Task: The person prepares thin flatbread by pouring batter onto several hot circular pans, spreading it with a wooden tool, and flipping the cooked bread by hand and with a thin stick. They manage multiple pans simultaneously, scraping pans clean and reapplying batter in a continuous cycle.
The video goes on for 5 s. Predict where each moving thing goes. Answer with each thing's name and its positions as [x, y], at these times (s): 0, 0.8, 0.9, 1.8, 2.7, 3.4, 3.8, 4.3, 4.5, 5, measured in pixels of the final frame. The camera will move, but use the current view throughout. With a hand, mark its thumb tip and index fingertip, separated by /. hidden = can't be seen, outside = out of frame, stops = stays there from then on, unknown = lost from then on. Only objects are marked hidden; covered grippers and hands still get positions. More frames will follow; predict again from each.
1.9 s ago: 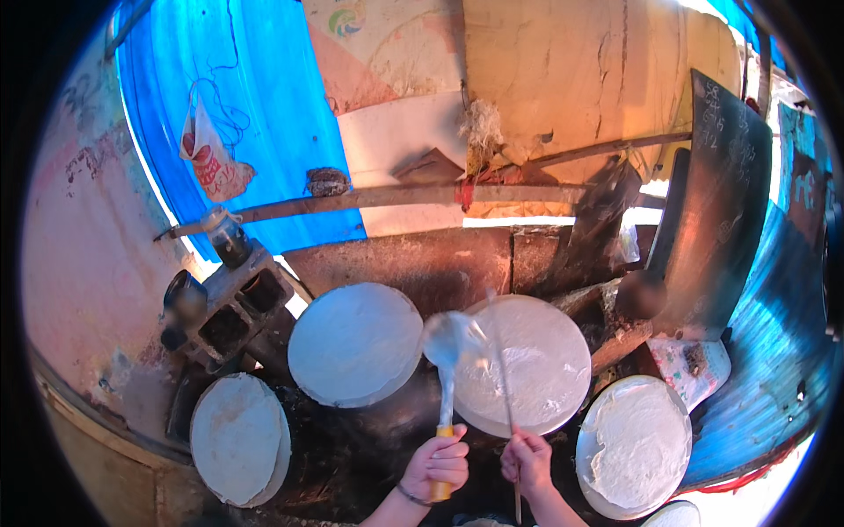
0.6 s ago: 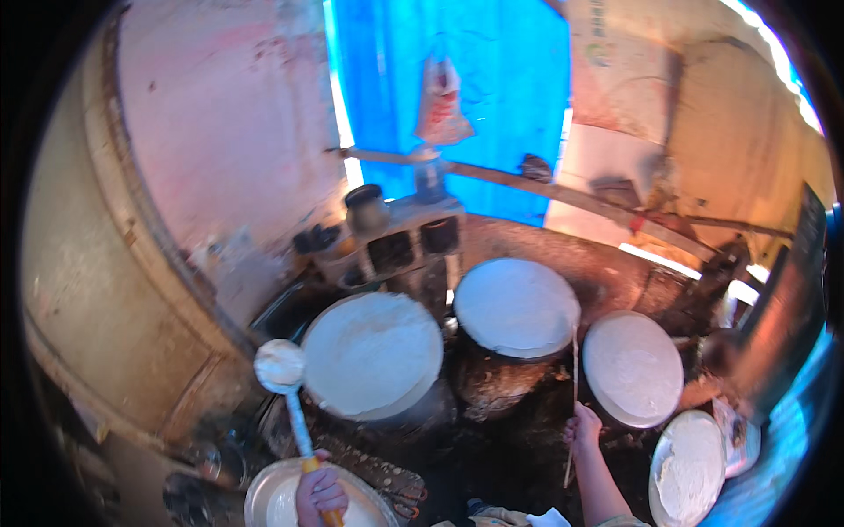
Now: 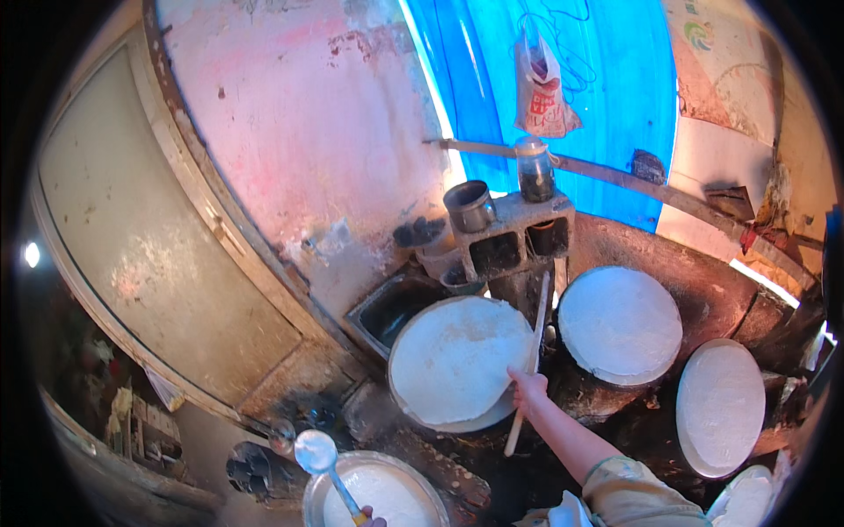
metal ladle with yellow handle: [339, 486] [365, 452] [357, 462] [343, 473] [604, 494] hidden hidden outside [535, 488] [442, 410]
long flat wooden spreader stick: [531, 362] [541, 394] [543, 384] [559, 269] hidden hidden hidden [644, 524] [500, 514] hidden
thin round flatbread: [462, 360] [469, 358] [462, 361] [521, 302] hidden hidden hidden hidden hidden hidden
left hand: [362, 518]/outside [377, 493]/[383, 481] [373, 501]/[379, 489] [371, 507]/[373, 494] [561, 523]/[580, 526] unknown
right hand: [511, 373]/[515, 380] [520, 397]/[526, 401] [473, 407]/[484, 406] [557, 300]/[560, 305] unknown

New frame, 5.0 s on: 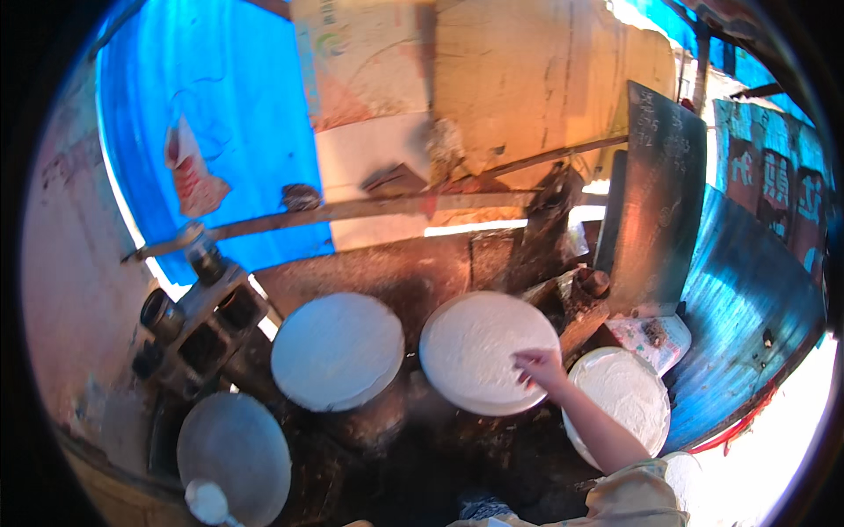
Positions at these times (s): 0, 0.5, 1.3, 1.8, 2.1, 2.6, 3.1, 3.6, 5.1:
metal ladle with yellow handle: [227, 518] hidden hidden outside outside outside outside outside outside
dark rolled oiling pad: [593, 282] [589, 284] [564, 271] [262, 412] [224, 400] [169, 469] outside [273, 423] [285, 462]
right hand: [518, 362]/[513, 356] [587, 286]/[606, 276] [571, 271]/[579, 260] [270, 414]/[265, 385] [216, 395]/[214, 371] [175, 474]/[162, 462] outside [275, 422]/[269, 397] [293, 467]/[282, 445]

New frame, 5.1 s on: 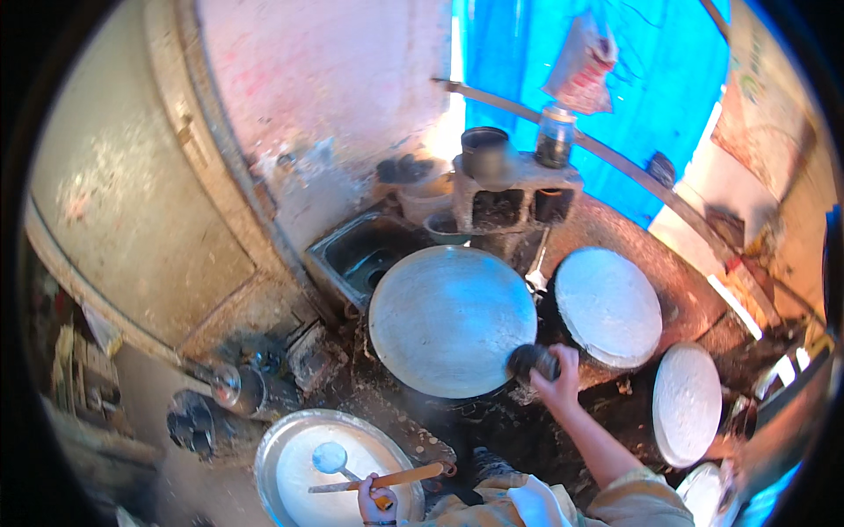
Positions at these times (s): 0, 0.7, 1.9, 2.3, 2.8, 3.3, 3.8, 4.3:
metal ladle with yellow handle: [351, 476] hidden [384, 469] [368, 501] [355, 506] [335, 519] [354, 504] [276, 519]
long flat wooden spreader stick: [377, 482] hidden [421, 469] [384, 510] [395, 503] [390, 505] [402, 502] [357, 515]
dark rolled oiling pad: [533, 364] [660, 388] hidden hidden hidden hidden hidden hidden
left hand: [369, 477]/[372, 479] [417, 441]/[422, 443] [417, 464]/[421, 465] [408, 503]/[408, 502] [377, 509]/[377, 518] outside [371, 516]/[371, 514] outside
right hand: [536, 372]/[551, 350] [673, 390]/[674, 383] [740, 376]/[747, 368] [446, 523]/[426, 505] [436, 517]/[429, 509] [436, 520]/[420, 508] [423, 512]/[415, 506] outside/[379, 519]

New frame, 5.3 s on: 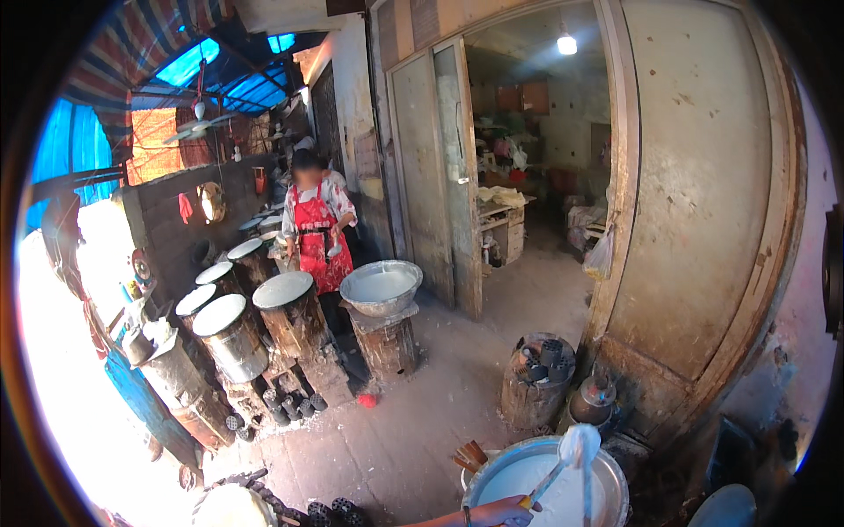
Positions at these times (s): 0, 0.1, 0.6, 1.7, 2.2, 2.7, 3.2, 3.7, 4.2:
metal ladle with yellow handle: [551, 477] [565, 488] [714, 516] hidden [735, 522] [698, 511] [704, 515] [679, 478] [684, 480]
long flat wooden spreader stick: [585, 487] [590, 495] outside hidden hidden hidden hidden hidden outside
left hand: [528, 516]/[537, 514] [541, 520]/[551, 517] outside outside outside/[723, 524] outside/[683, 522] outside [652, 516]/[656, 508] [663, 519]/[664, 507]

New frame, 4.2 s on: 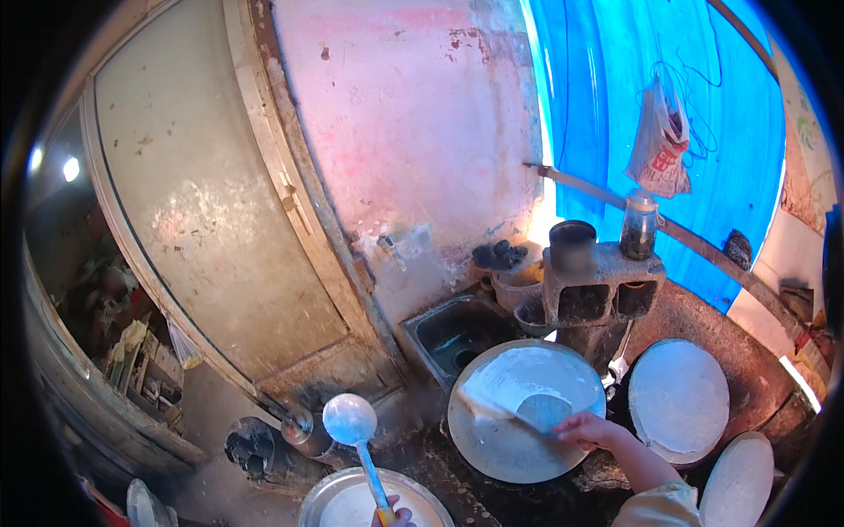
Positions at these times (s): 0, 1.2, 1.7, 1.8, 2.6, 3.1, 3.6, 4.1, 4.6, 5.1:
metal ladle with yellow handle: [371, 472] [392, 497] outside outside outside outside [389, 518] [399, 517] [398, 518] [395, 508]
long flat wooden spreader stick: [527, 424] [553, 420] [459, 468] [465, 474] [509, 493] [569, 485] [591, 424] [540, 464] [563, 471] [544, 470]
left hand: [400, 515]/[393, 498] outside/[411, 517] outside outside outside outside outside outside outside outside
right hand: [565, 435]/[560, 429] [588, 439]/[583, 433] [455, 483]/[454, 480] [460, 492]/[459, 495] [516, 512]/[516, 509] [565, 513]/[566, 502] [595, 454]/[599, 443] [547, 489]/[549, 476] [558, 482]/[558, 474] [553, 486]/[551, 488]

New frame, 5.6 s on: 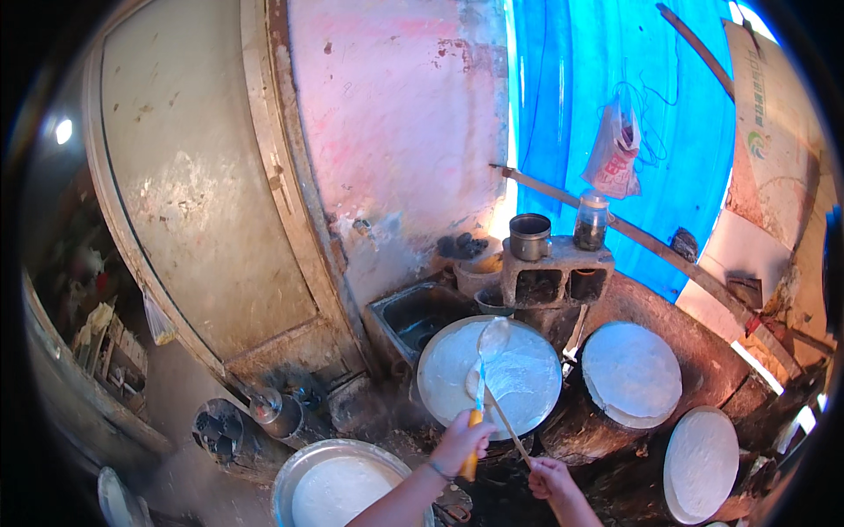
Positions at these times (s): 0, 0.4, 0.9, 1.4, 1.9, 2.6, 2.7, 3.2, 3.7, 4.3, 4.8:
metal ladle with yellow handle: [480, 389] [467, 423] [445, 416] [400, 423] [330, 481] [422, 425] [456, 436] [627, 466] [660, 482] outside hidden
long flat wooden spreader stick: [514, 437] [499, 430] [482, 426] [494, 429] [543, 401] [563, 474] [603, 497] hidden hidden hidden hidden
left hand: [489, 429]/[486, 416] [493, 440]/[487, 439] [451, 443]/[458, 438] [401, 447]/[416, 437] [337, 513]/[348, 504] [394, 468]/[417, 466] [432, 472]/[457, 470] [597, 488]/[620, 489] [631, 504]/[631, 511] outside unknown
right hand: [532, 462]/[530, 464] [514, 441]/[511, 444] [495, 446]/[488, 449] [503, 438]/[502, 429] [541, 413]/[543, 405] [551, 490]/[554, 483] [592, 504]/[592, 503] unknown

